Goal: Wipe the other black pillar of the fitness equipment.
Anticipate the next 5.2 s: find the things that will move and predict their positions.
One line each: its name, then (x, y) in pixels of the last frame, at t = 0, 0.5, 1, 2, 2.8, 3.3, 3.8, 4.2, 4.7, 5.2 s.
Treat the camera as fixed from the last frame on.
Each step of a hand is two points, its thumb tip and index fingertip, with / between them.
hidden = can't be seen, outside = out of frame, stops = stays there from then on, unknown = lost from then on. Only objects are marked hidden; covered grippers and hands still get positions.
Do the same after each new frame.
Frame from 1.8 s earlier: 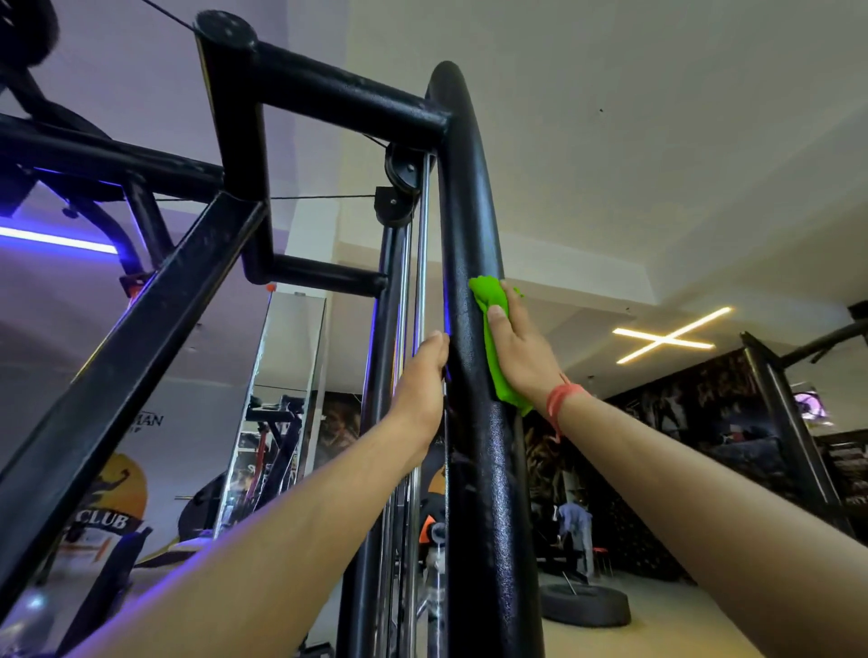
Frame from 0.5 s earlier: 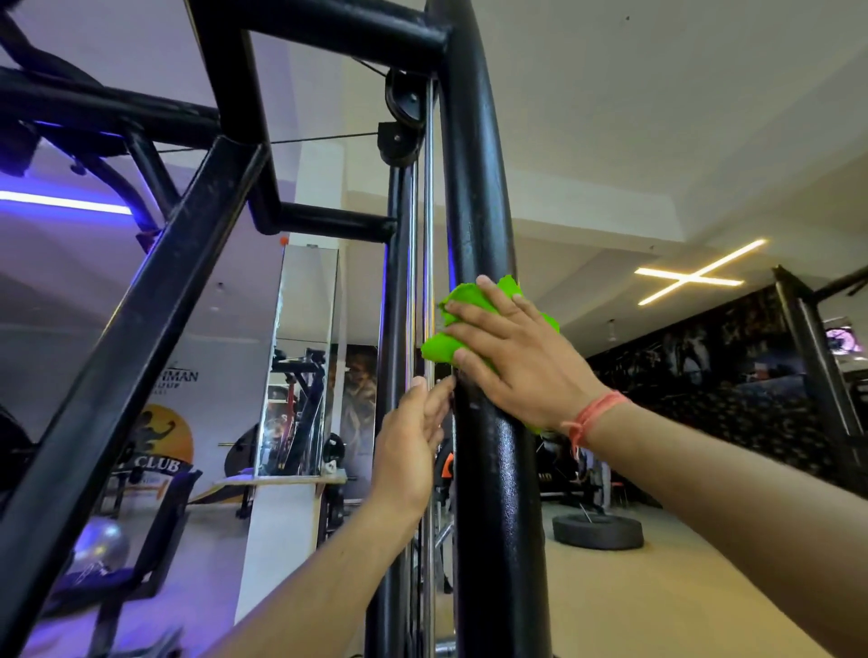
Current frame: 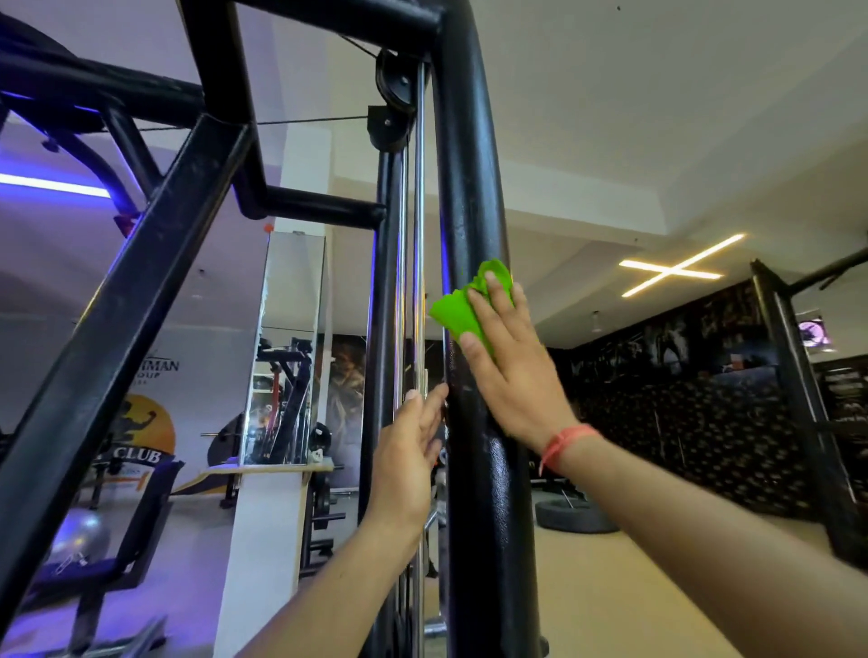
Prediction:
green cleaning cloth: (473, 307) (493, 389) (486, 388) (492, 489) outside outside outside outside outside outside
left hand: (418, 391)/(449, 380) (432, 400)/(453, 381) (424, 458)/(454, 438) (416, 619)/(456, 587) outside outside outside outside outside outside
right hand: (468, 335)/(470, 295) (481, 396)/(486, 345) (480, 409)/(483, 363) (470, 534)/(458, 485) outside outside outside outside outside outside

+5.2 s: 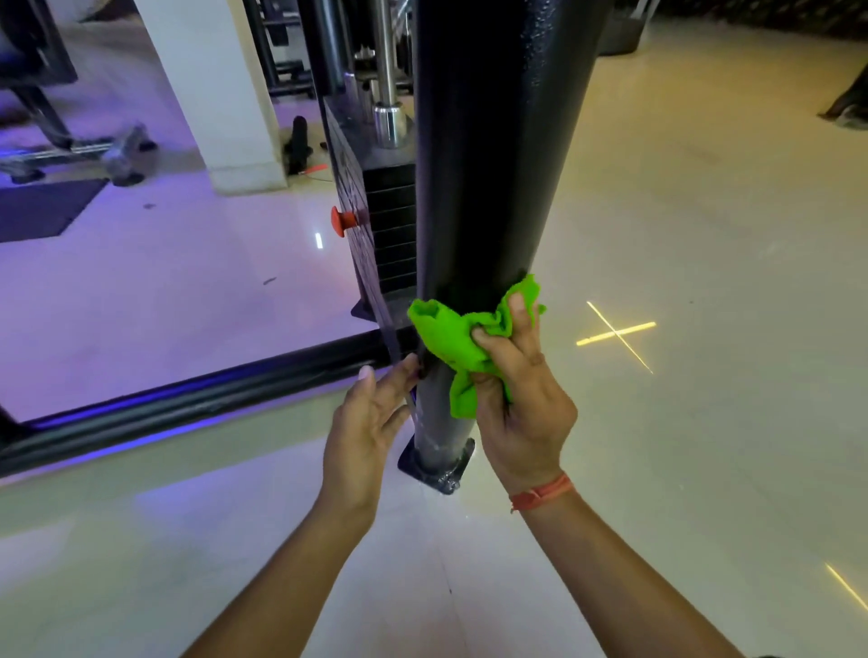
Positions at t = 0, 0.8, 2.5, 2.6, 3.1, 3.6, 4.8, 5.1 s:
green cleaning cloth: (473, 339) (482, 402) (430, 469) (423, 468) (380, 490) (402, 420) (392, 374) (391, 419)
left hand: (376, 371)/(416, 356) (367, 353)/(417, 351) (397, 388)/(420, 405) (394, 389)/(420, 411) (373, 420)/(392, 442) (364, 429)/(396, 449) (375, 427)/(412, 438) (375, 425)/(411, 437)
right hand: (491, 358)/(486, 321) (488, 398)/(518, 368) (432, 471)/(438, 456) (427, 467)/(444, 452) (393, 469)/(380, 478) (399, 459)/(393, 421) (394, 403)/(388, 377) (386, 436)/(400, 415)

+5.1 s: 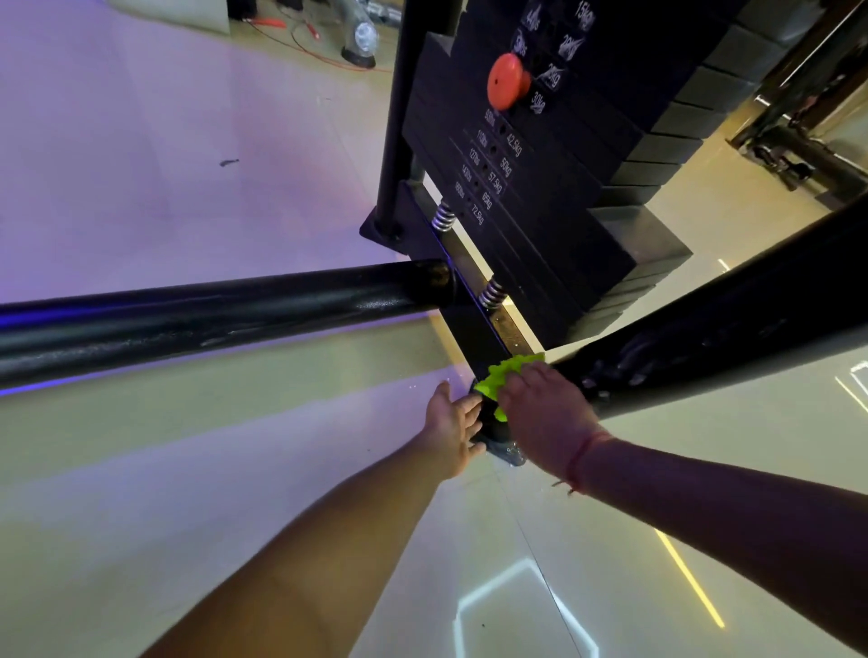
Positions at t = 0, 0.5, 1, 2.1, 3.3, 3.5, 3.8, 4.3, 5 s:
green cleaning cloth: (506, 380) (547, 375) (565, 364) (810, 232) outside hidden hidden hidden hidden
left hand: (450, 382)/(481, 398) (467, 375)/(493, 390) (499, 371)/(513, 381) (657, 323)/(657, 324) outside outside unknown
right hand: (514, 402)/(507, 375) (555, 413)/(545, 364) (591, 401)/(571, 350) (807, 296)/(804, 202) outside unknown

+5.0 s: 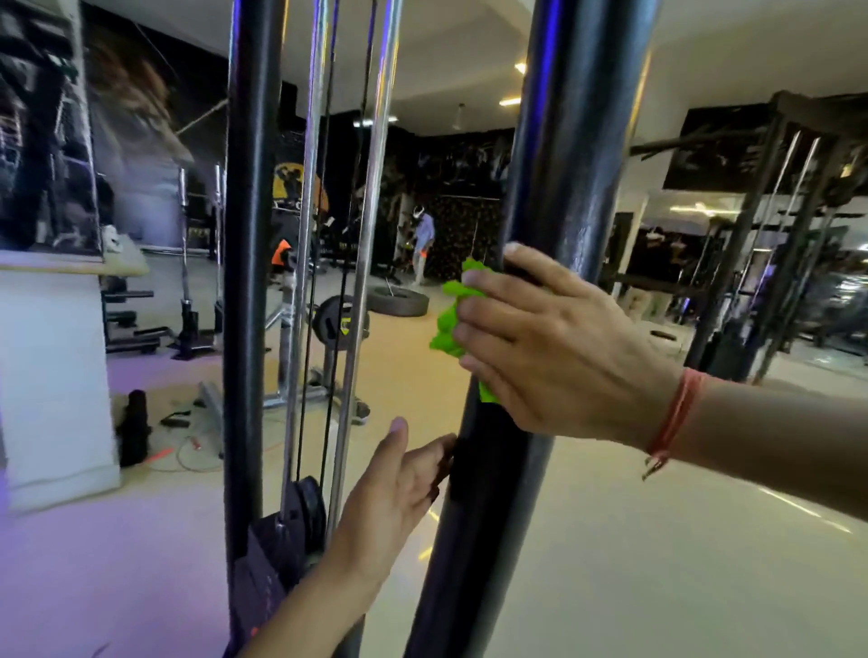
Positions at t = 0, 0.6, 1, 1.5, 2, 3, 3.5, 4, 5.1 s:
green cleaning cloth: (465, 319) outside outside outside outside outside hidden hidden hidden
left hand: (401, 426)/(474, 445) (464, 140)/(532, 182) outside outside outside unknown
right hand: (474, 345)/(468, 322) (575, 30)/(526, 9) outside outside outside outside unknown

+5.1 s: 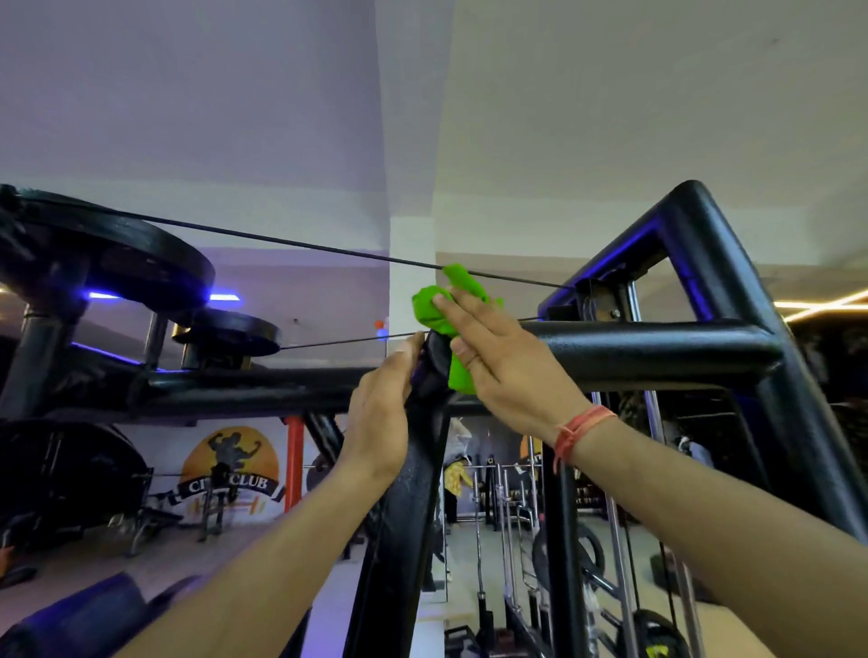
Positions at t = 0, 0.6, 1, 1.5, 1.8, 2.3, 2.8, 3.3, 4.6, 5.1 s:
green cleaning cloth: (453, 315) (445, 355) (442, 353) (394, 419) (363, 393) (372, 372) (365, 377) (289, 384) (171, 387) (118, 385)
left hand: (412, 345)/(449, 339) (391, 352)/(434, 344) (383, 347)/(429, 347) (354, 357)/(368, 379) (311, 373)/(310, 398) (313, 405)/(317, 376) (269, 398)/(273, 369) (232, 399)/(235, 368) (129, 406)/(112, 384) (44, 388)/(58, 350)
right hand: (458, 342)/(441, 297) (464, 386)/(438, 342) (465, 374)/(436, 333) (422, 450)/(381, 410) (375, 404)/(361, 375) (368, 390)/(375, 367) (341, 387)/(352, 364) (254, 398)/(265, 366) (136, 410)/(151, 367) (100, 387)/(118, 360)

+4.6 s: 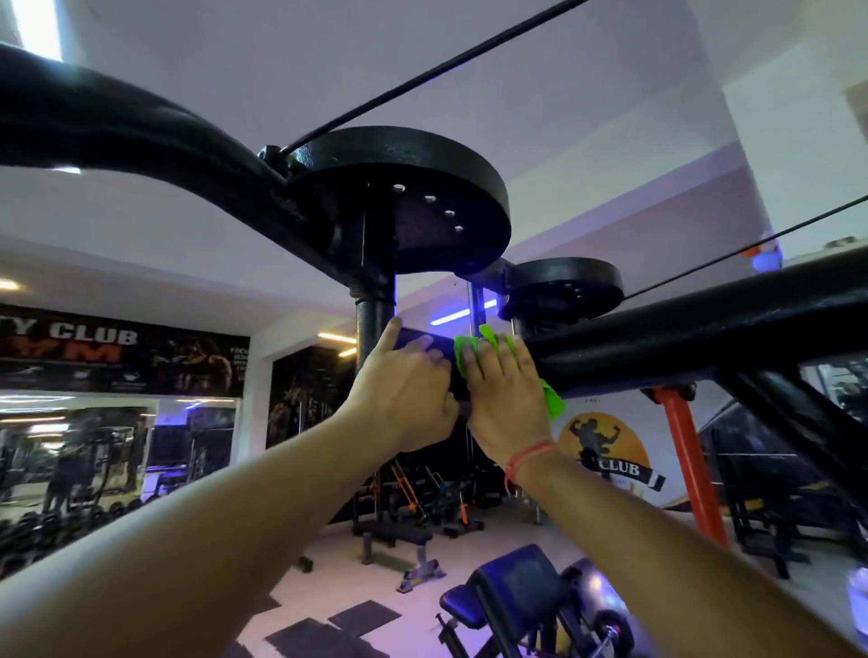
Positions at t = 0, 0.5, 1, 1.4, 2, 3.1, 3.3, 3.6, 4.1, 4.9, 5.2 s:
green cleaning cloth: (502, 364) (445, 366) (411, 353) (407, 368) (425, 395) (790, 418) outside outside outside outside outside
left hand: (457, 388)/(440, 366) (370, 374)/(378, 332) (357, 364)/(369, 328) (362, 365)/(366, 328) (381, 396)/(383, 352) (729, 401)/(777, 409) (736, 400)/(772, 405) (799, 445)/(819, 448) outside outside outside
right hand: (475, 396)/(475, 342) (430, 370)/(438, 337) (399, 376)/(407, 339) (403, 394)/(411, 355) (422, 407)/(424, 374) (844, 453)/(747, 386) outside outside outside outside outside

